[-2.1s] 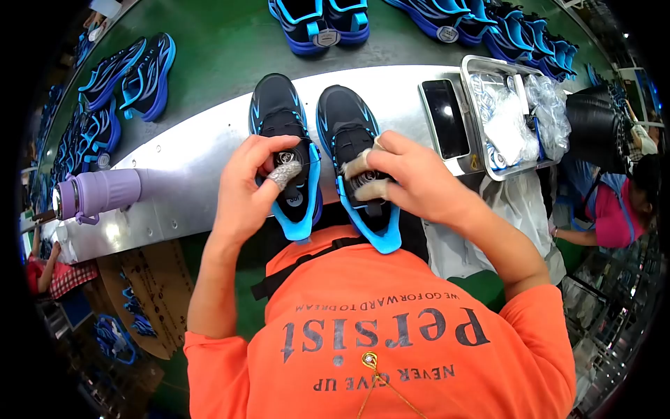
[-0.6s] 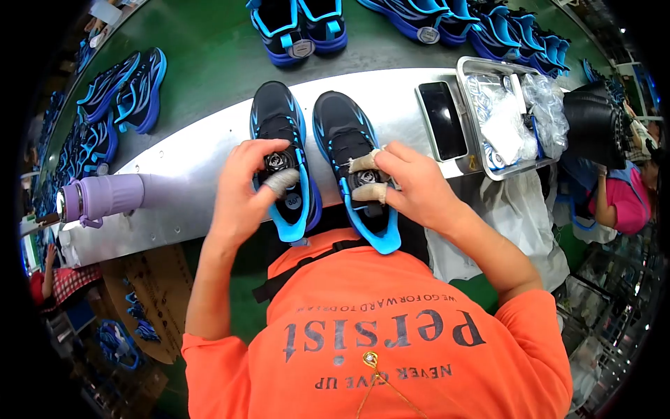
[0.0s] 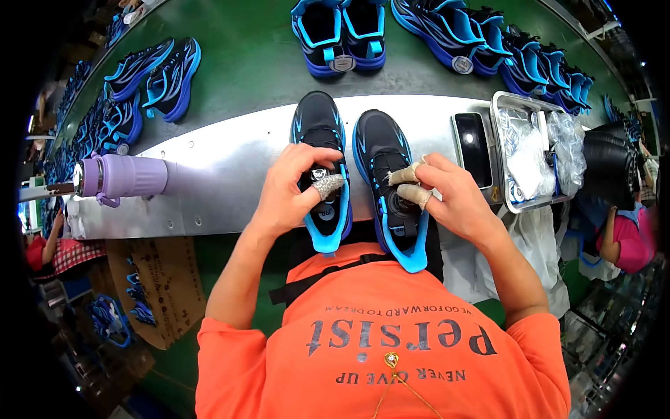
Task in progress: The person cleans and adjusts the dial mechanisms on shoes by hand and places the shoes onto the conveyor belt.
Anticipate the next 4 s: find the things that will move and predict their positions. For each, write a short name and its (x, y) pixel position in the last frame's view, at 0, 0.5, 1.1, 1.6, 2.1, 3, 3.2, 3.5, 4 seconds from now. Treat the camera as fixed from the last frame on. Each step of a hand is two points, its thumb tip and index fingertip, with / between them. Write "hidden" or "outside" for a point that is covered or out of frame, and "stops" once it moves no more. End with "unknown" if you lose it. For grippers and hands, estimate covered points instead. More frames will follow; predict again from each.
black and blue dial sneaker: (320, 170) (319, 167) (321, 166) (341, 165) (341, 165) (341, 165) (341, 165) (341, 165) (315, 158)
black and blue dial sneaker: (390, 186) (387, 179) (387, 179) (405, 185) (430, 191) (419, 188) (419, 188) (415, 188) (381, 180)
left hand: (331, 188)/(334, 153) (310, 210)/(324, 200) (321, 207)/(334, 194) (401, 235)/(413, 227) (414, 208)/(406, 199) (416, 208)/(425, 184) (408, 241)/(407, 229) (412, 248)/(417, 234) (358, 219)/(349, 213)
right hand: (407, 193)/(399, 180) (328, 186)/(305, 175) (316, 185)/(321, 163) (424, 214)/(402, 185) (431, 229)/(429, 158) (415, 222)/(419, 168) (426, 218)/(416, 186) (422, 211)/(417, 184) (451, 172)/(442, 154)

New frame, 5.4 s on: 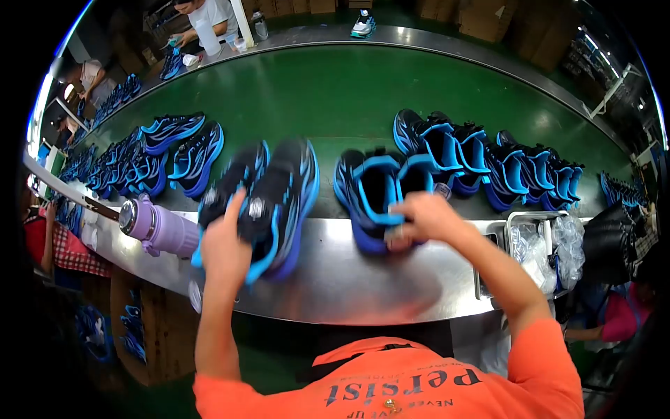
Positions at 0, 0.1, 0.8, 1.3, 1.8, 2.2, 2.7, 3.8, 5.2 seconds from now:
black and blue dial sneaker: (232, 199) (252, 157) (314, 167) stops
black and blue dial sneaker: (281, 207) (298, 171) (344, 179) stops
black and blue dial sneaker: (366, 199) (369, 232) (369, 281) (375, 296) (379, 297) (384, 298) (388, 298) (400, 300) (406, 297)
black and blue dial sneaker: (417, 194) (425, 222) (417, 279) (427, 293) (436, 294) (439, 293) (441, 294) (451, 295) (457, 295)
left hand: (242, 226)/(241, 191) (261, 179)/(266, 148) (368, 293)/(377, 263) (374, 321)/(392, 306) (381, 327)/(399, 309) (386, 324)/(401, 308) (385, 324)/(405, 303) (396, 319)/(414, 308) (404, 314)/(419, 295)
right hand: (390, 237)/(394, 216) (395, 290)/(397, 267) (432, 292)/(421, 265) (436, 317)/(430, 294) (440, 323)/(432, 304) (448, 327)/(435, 319) (438, 328)/(435, 304) (456, 307)/(457, 293) (461, 311)/(459, 297)

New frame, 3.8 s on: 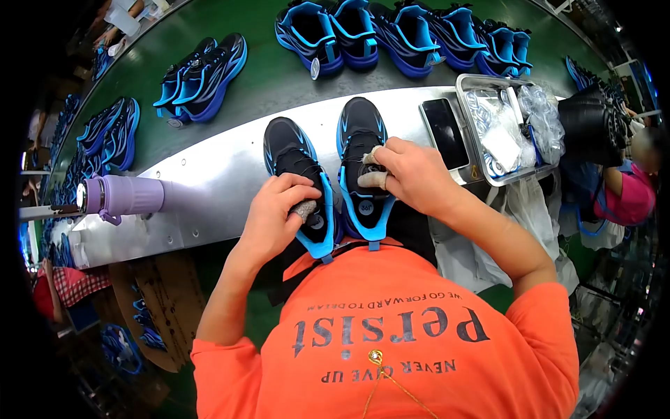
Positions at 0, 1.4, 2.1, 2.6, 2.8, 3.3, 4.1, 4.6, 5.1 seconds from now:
black and blue dial sneaker: (300, 185) (307, 180) (308, 177) (311, 178) (310, 178) (311, 175) (306, 174) stops
left hand: (297, 208)/(314, 191) (305, 201)/(313, 173) (308, 198)/(313, 169) (306, 199)/(314, 171) (306, 199)/(313, 172) (311, 200)/(318, 170) (315, 192)/(319, 161) (313, 202)/(321, 175) (311, 214)/(324, 205)
right hand: (370, 182)/(365, 162) (373, 184)/(367, 166) (373, 183)/(369, 163) (372, 182)/(374, 160) (369, 181)/(381, 162) (378, 152)/(376, 143) (363, 154)/(362, 146) (346, 157)/(341, 149) (312, 193)/(302, 178)

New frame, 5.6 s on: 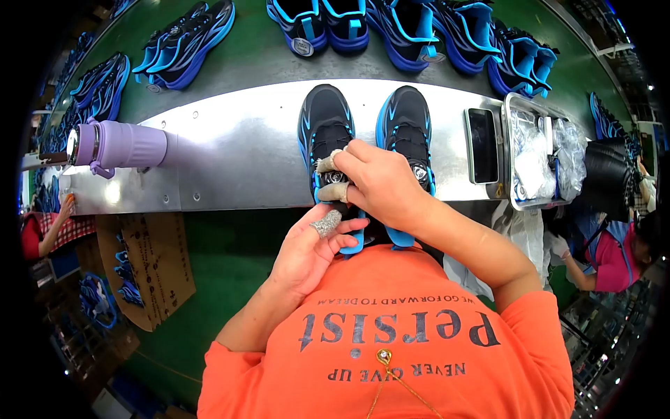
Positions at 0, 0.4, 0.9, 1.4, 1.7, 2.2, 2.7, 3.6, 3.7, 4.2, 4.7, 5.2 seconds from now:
black and blue dial sneaker: (330, 166) (330, 164) (334, 156) (299, 137) (269, 139) (261, 99) (255, 2) (244, 13) stops
black and blue dial sneaker: (406, 162) (406, 162) (411, 167) (377, 155) (335, 145) (330, 112) (302, 2) (289, 14) stops
black and blue dial sneaker: (298, 24) (298, 24) (298, 24) (298, 24) outside (351, 4) (396, 33) (366, 158) (369, 156) (373, 157) (382, 158) (391, 159)
black and blue dial sneaker: (345, 23) (345, 23) (345, 23) (345, 23) outside (406, 4) (448, 41) (436, 158) (438, 156) (434, 157) (438, 159) (444, 162)
black and blue dial sneaker: (403, 34) (403, 34) (403, 34) (403, 34) (403, 34) (451, 17) (475, 37) stops
black and blue dial sneaker: (465, 36) (465, 36) (465, 36) (465, 36) (465, 36) (484, 16) (506, 41) stops
left hand: (331, 212)/(348, 197) (332, 223)/(347, 197) (381, 239)/(390, 208) (343, 203)/(346, 186) (321, 200)/(312, 196) (298, 131)/(296, 140) (306, 19)/(304, 5) (363, 199)/(394, 177) (376, 196)/(404, 173) (373, 199)/(393, 183) (387, 192)/(404, 168) (404, 199)/(409, 173)
right hand: (336, 194)/(327, 174) (327, 188)/(328, 166) (412, 192)/(409, 164) (446, 130)/(442, 115) (316, 24)/outside (374, 33)/(388, 21) (410, 72)/(416, 58) (434, 173)/(436, 142) (414, 178)/(416, 143) (443, 193)/(428, 166) (445, 188)/(430, 166) (447, 204)/(438, 182)

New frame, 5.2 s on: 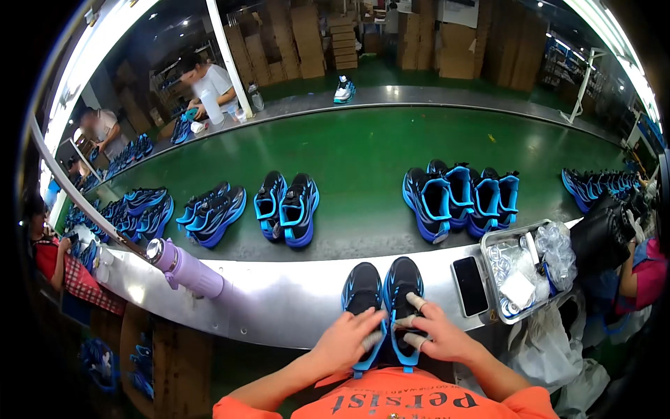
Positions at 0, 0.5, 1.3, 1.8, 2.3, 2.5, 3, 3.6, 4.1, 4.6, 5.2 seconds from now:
black and blue dial sneaker: (364, 314) (365, 314) (368, 313) (371, 316) (373, 318) (375, 318) (378, 312) stops
black and blue dial sneaker: (404, 311) (407, 308) (420, 309) (425, 308) (428, 307) (426, 307) (434, 305) (431, 306) (435, 305) stops
left hand: (375, 339)/(378, 322) (379, 330)/(377, 320) (384, 331)/(386, 315) (386, 332)/(395, 315) (389, 327)/(394, 307) (391, 324)/(396, 309) (423, 335)/(432, 318) (423, 349)/(428, 335) (436, 330)/(442, 324) (441, 326)/(447, 325) (444, 326)/(448, 325)
right hand: (409, 339)/(398, 325) (403, 334)/(402, 324) (416, 327)/(411, 313) (413, 330)/(411, 317) (425, 328)/(418, 308) (423, 322)/(425, 308) (443, 340)/(433, 333) (430, 319)/(427, 303) (441, 313)/(435, 302) (442, 317)/(437, 303) (450, 315)/(442, 302)

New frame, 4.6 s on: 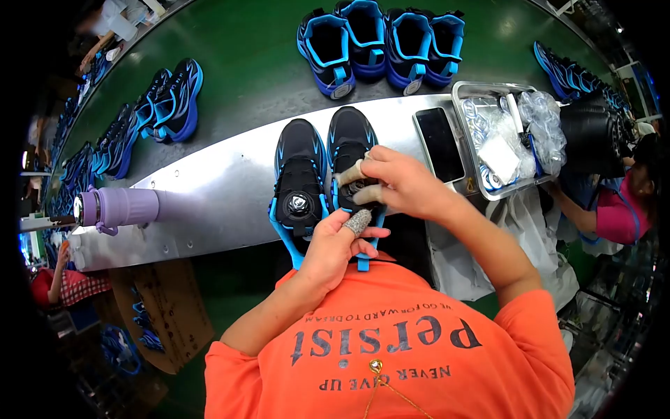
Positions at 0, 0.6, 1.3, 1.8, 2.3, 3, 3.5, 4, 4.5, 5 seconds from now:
black and blue dial sneaker: (299, 190) (299, 190) (299, 190) (299, 190) (320, 192) (323, 192) stops
black and blue dial sneaker: (355, 182) (359, 181) (361, 179) (363, 174) stops
left hand: (360, 216)/(372, 214) (366, 216)/(376, 213) (367, 215)/(376, 211) (381, 255)/(384, 243) (321, 206)/(325, 179) (317, 204)/(330, 173) (322, 203)/(328, 173) (317, 207)/(330, 182) (320, 203)/(329, 179) (328, 197)/(310, 181)
right hand: (359, 204)/(350, 181) (370, 201)/(356, 180) (362, 202)/(356, 178) (365, 190)/(358, 166) (300, 153)/(294, 126) (302, 150)/(296, 126) stops

